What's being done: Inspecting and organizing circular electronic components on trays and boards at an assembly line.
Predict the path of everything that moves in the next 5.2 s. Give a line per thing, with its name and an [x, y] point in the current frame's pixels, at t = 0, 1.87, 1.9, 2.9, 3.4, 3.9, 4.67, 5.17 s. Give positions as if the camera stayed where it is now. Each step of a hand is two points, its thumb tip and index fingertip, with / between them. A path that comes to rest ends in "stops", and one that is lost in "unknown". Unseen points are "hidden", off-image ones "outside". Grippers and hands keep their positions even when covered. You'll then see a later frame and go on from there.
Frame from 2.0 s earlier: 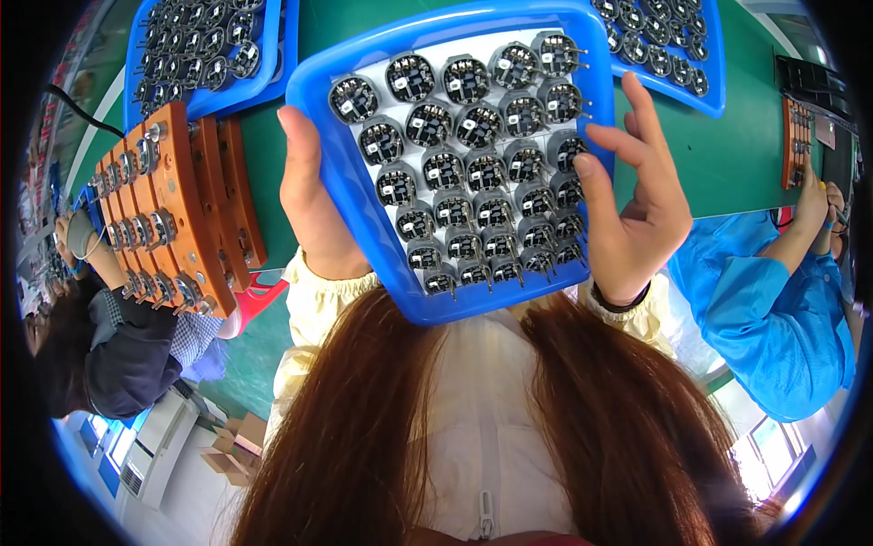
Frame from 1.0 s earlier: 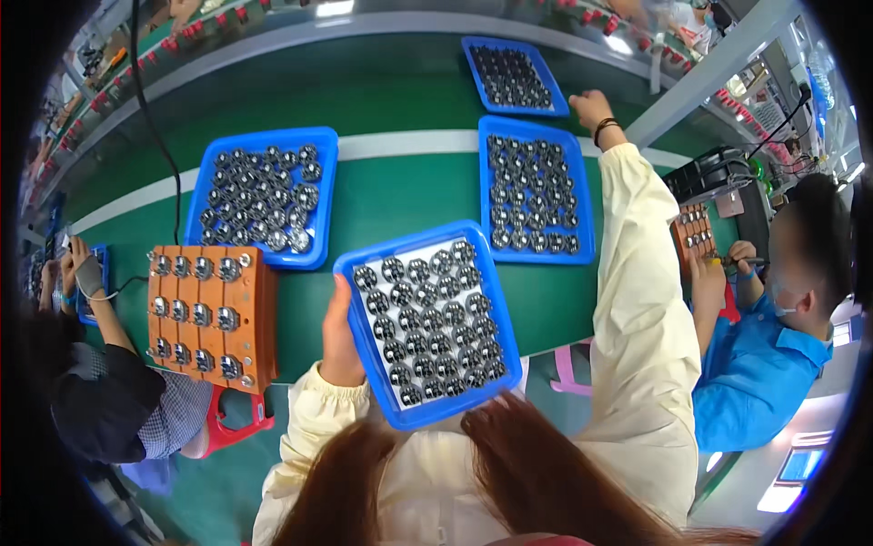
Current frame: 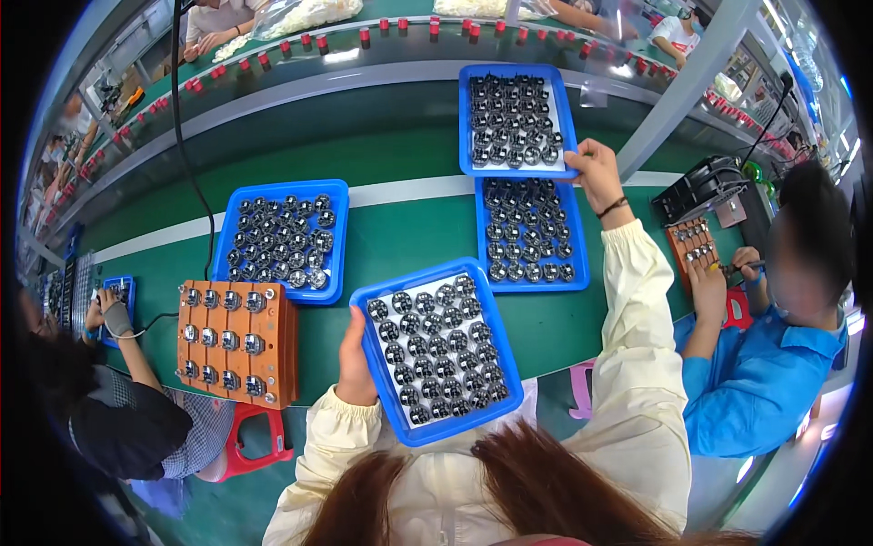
blue tray of round components: [516, 121] [626, 275] [627, 271] [613, 275] stops
right hand: [566, 154]/[575, 156] [650, 319]/[649, 322] [651, 315]/[649, 318] [509, 315]/[498, 300] [498, 306]/[487, 287] stops

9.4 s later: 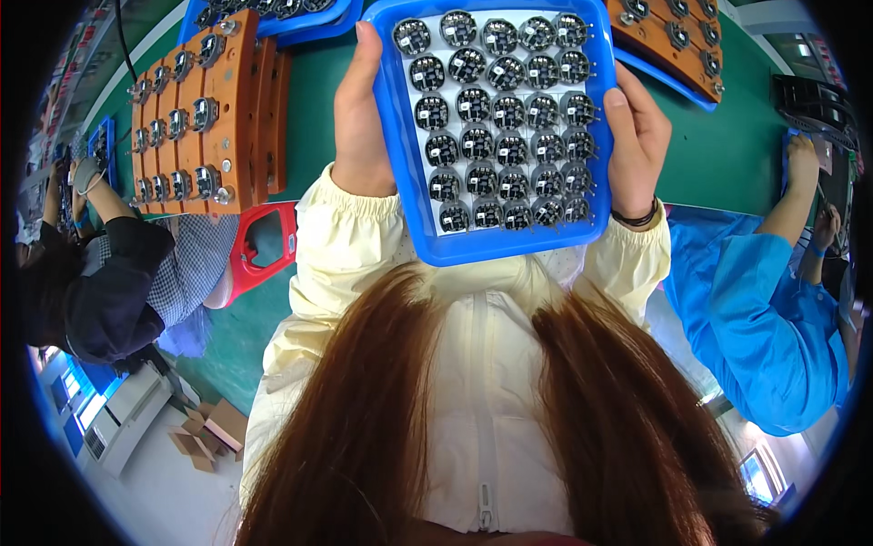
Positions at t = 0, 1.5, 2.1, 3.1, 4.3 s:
left hand: [382, 24]/[465, 17] [372, 14]/[471, 12] [365, 15]/[473, 13] [366, 9]/[482, 10] outside
right hand: [609, 91]/[598, 58] [607, 91]/[600, 54] [604, 89]/[596, 51] [616, 85]/[602, 46] [587, 1]/[537, 14]

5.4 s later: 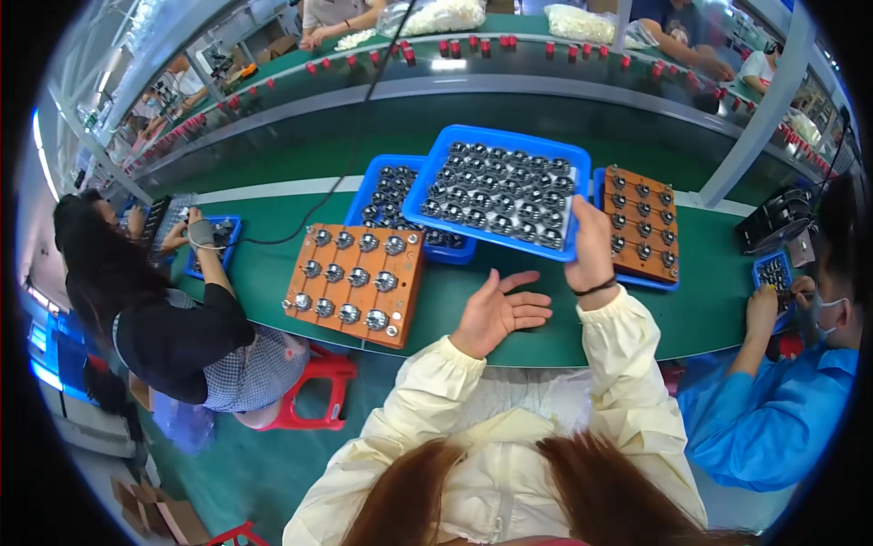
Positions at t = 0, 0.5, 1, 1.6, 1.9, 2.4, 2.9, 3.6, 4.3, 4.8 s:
blue tray of round components: [499, 192] [426, 178] [420, 187] [428, 195] stops
orange fixture board with components: [640, 224] [640, 224] [640, 224] [640, 224] [639, 226] [641, 222] [598, 193] [596, 189] [598, 214] [598, 212]
left hand: [492, 268]/[536, 276] [495, 270]/[523, 264] [492, 270]/[523, 268] [530, 260]/[554, 266] [598, 231]/[584, 223] [600, 227]/[587, 203] [498, 184]/[544, 172] [575, 216]/[572, 194] [528, 222]/[557, 217] [537, 230]/[561, 222]
right hand: [578, 197]/[560, 198] [485, 176]/[470, 183] [477, 179]/[477, 179] [673, 222]/[680, 216] [666, 218]/[663, 220] [666, 204]/[653, 210] [616, 232]/[607, 201] [587, 277]/[585, 231] [642, 238]/[604, 231] [647, 245]/[606, 243]

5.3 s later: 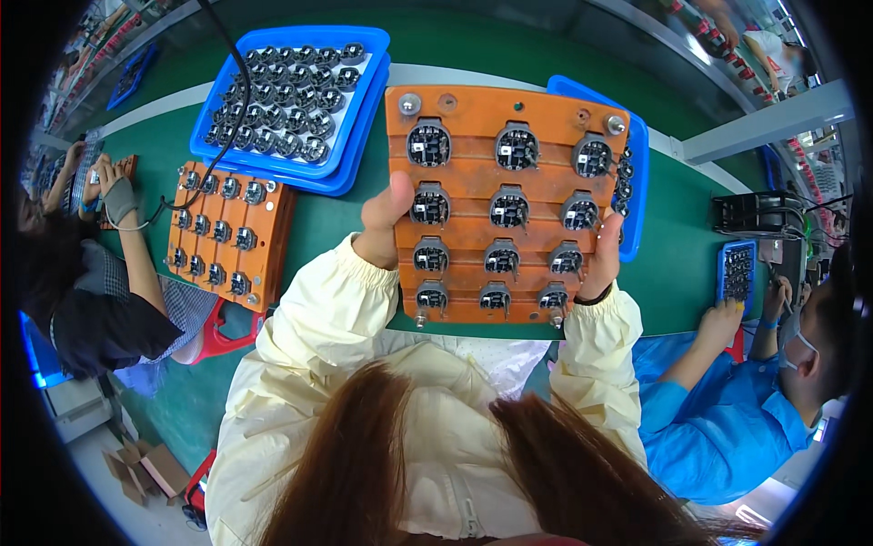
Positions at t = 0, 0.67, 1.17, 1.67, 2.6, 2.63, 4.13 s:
right hand: [623, 223]/[566, 177] [622, 223]/[552, 167] [625, 224]/[556, 166] [628, 221]/[562, 162] [624, 205]/[577, 163] unknown

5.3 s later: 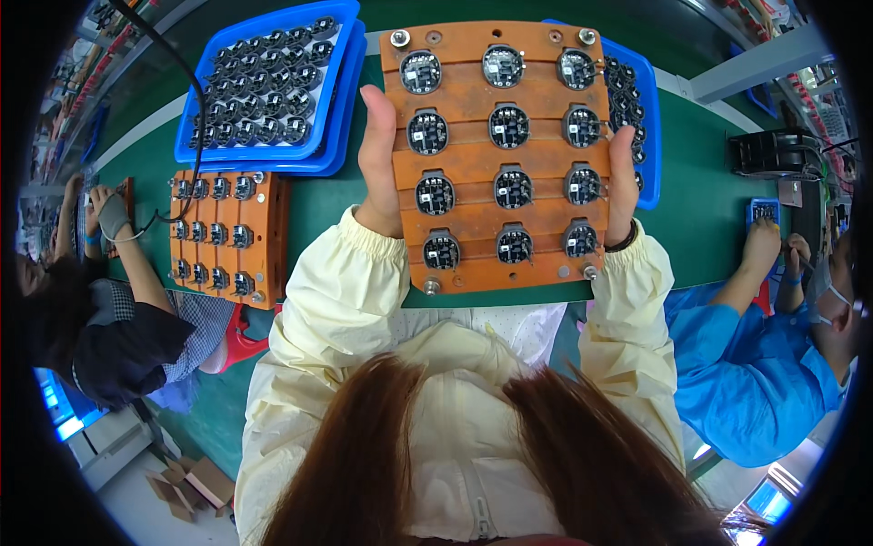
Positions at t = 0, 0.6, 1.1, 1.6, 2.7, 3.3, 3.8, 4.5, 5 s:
orange fixture board with components: [502, 157] [501, 158] [500, 158] [500, 158] [512, 155] [500, 154] [515, 152] [522, 152] [525, 153]
left hand: [343, 90]/[452, 60] [346, 88]/[446, 58] [349, 86]/[448, 59] [357, 84]/[440, 59] [364, 80]/[477, 56] [366, 86]/[479, 59] [386, 91]/[484, 62] [388, 113]/[489, 79] [389, 115]/[488, 83]
right hand: [641, 127]/[567, 98] [629, 123]/[558, 98] [637, 124]/[566, 94] [637, 124]/[565, 97] [636, 128]/[584, 100] unknown

